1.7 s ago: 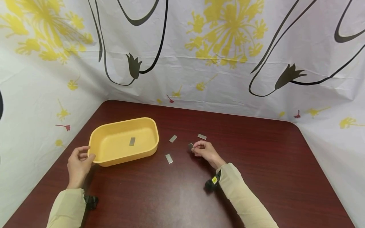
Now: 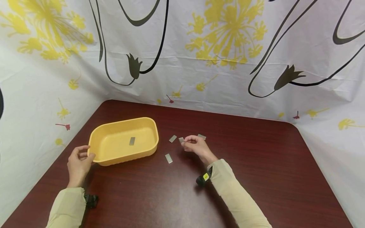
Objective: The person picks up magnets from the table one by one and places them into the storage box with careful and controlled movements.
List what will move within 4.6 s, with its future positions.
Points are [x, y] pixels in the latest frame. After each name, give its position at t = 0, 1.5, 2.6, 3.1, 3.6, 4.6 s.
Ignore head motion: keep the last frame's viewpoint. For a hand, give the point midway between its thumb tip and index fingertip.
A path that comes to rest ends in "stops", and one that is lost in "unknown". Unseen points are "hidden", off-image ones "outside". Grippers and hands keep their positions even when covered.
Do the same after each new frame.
small rectangular silver magnet: [182, 141] [163, 138] [152, 137] [143, 136] [141, 137] [139, 130]
right hand: [186, 143] [168, 140] [155, 139] [147, 139] [145, 139] [142, 132]

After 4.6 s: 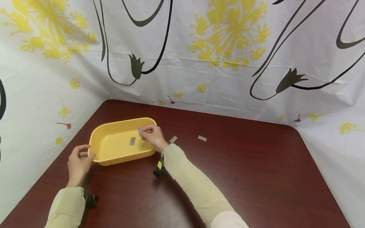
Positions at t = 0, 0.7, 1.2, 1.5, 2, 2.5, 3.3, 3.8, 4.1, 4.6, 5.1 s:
small rectangular silver magnet: [140, 130] [140, 129] [140, 132] [139, 133] [140, 135] [139, 137] [133, 143] stops

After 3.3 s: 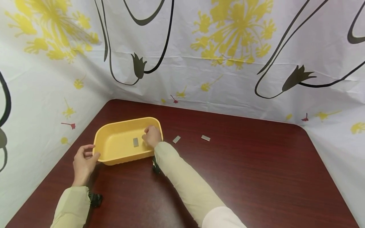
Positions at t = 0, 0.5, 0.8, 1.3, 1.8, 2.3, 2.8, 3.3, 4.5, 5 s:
right hand: [148, 134] [145, 132] [144, 132] [145, 131] [145, 132] [146, 134] [149, 134] [156, 133] [169, 139] [173, 142]

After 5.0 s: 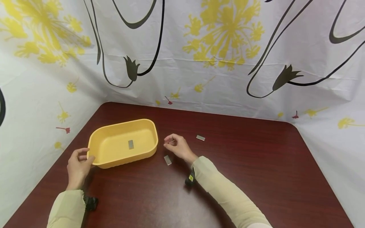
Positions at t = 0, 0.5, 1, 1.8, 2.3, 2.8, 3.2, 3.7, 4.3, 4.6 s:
right hand: [167, 143] [169, 145] [170, 148] [172, 154] [171, 156] [172, 157] [171, 158] stops

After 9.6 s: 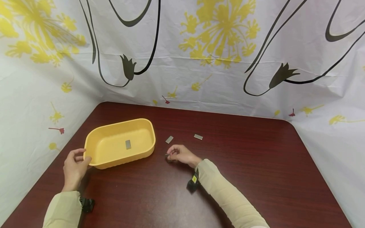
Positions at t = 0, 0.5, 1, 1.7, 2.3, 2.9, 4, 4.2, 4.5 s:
small rectangular silver magnet: [167, 156] [168, 156] [169, 155] [168, 152] [166, 149] [163, 147] [154, 143] [153, 143] [151, 142]
right hand: [171, 157] [171, 156] [172, 155] [172, 152] [169, 150] [166, 147] [157, 143] [155, 141] [153, 140]

